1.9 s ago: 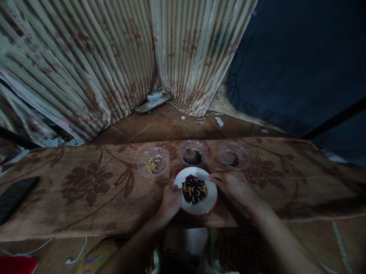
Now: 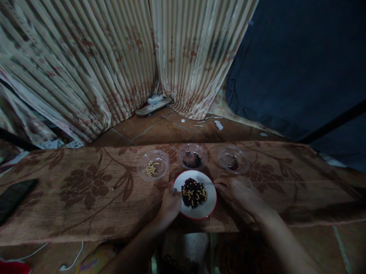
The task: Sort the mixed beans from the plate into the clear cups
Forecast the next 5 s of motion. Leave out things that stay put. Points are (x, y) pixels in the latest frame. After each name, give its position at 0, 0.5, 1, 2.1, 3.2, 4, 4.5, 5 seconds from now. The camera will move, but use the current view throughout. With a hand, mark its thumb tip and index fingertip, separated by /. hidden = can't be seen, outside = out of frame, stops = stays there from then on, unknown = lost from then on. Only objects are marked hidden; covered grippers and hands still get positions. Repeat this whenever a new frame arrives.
thin metal tweezers: (209, 183) (215, 178) (247, 164) (209, 183) (215, 178) (213, 174) (197, 184) (198, 185)
right hand: (216, 184)/(215, 190) (224, 179)/(220, 181) (252, 166)/(252, 164) (216, 185)/(212, 187) (221, 180)/(217, 181) (222, 176)/(218, 175) (201, 191)/(200, 196) (202, 189)/(201, 193)

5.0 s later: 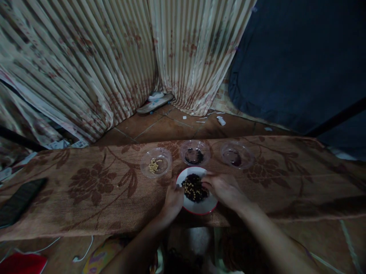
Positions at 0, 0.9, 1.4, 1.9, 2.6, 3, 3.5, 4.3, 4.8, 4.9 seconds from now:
thin metal tweezers: (200, 181) (209, 178) (207, 180) (200, 183) stops
right hand: (205, 185)/(204, 189) (211, 181)/(210, 184) (211, 183)/(208, 184) (203, 184)/(202, 187) stops

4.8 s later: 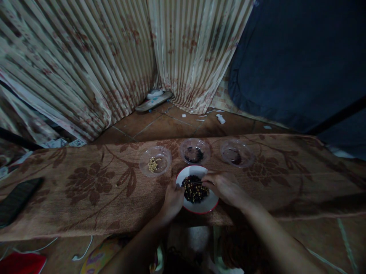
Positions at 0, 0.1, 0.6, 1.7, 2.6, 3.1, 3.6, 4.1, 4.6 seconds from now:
thin metal tweezers: (198, 182) (199, 182) (200, 181) (201, 181) (234, 163) (213, 175) (208, 178) stops
right hand: (203, 183)/(202, 186) (203, 183)/(201, 186) (204, 182)/(203, 186) (206, 182)/(204, 185) (236, 165)/(233, 165) (223, 177)/(217, 176) (212, 180)/(211, 184) stops

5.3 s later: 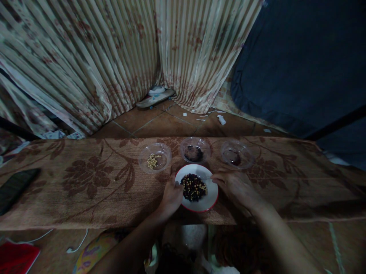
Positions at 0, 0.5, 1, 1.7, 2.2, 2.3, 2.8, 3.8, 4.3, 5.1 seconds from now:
thin metal tweezers: (209, 177) (209, 177) (209, 177) (232, 163) (231, 162) (212, 171) (207, 176) (208, 176) (236, 159) (208, 173)
right hand: (213, 179)/(211, 183) (212, 179)/(211, 183) (212, 179)/(211, 183) (236, 166)/(231, 165) (234, 165)/(228, 163) (221, 173)/(216, 172) (211, 178)/(210, 184) (211, 178)/(210, 182) (242, 162)/(237, 160) (212, 176)/(209, 178)

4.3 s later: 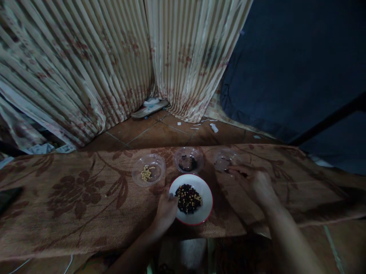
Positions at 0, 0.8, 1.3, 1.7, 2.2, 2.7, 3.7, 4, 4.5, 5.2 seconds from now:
thin metal tweezers: (228, 167) (202, 183) (200, 186) (199, 186) (202, 187) (201, 187) (242, 165) (229, 166) (199, 185) (198, 185)
right hand: (233, 171)/(229, 169) (206, 187)/(203, 188) (203, 188)/(202, 190) (204, 188)/(202, 191) (205, 189)/(204, 192) (204, 188)/(204, 193) (244, 167)/(242, 165) (233, 170)/(230, 167) (203, 187)/(201, 189) (201, 187)/(199, 190)

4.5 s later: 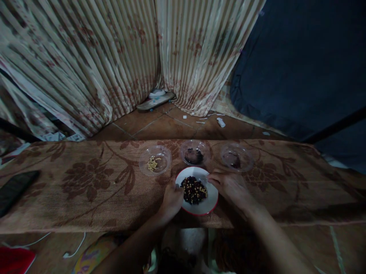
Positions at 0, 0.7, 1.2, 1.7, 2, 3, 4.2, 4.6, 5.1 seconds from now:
thin metal tweezers: (205, 177) (203, 178) (204, 178) (204, 178) (204, 179) (246, 160) (202, 190) (205, 186) (207, 180)
right hand: (209, 180)/(207, 182) (207, 180)/(205, 183) (207, 181)/(205, 183) (208, 181)/(206, 183) (208, 181)/(207, 183) (249, 163)/(246, 161) (206, 192)/(202, 196) (208, 188)/(205, 191) (212, 181)/(209, 181)

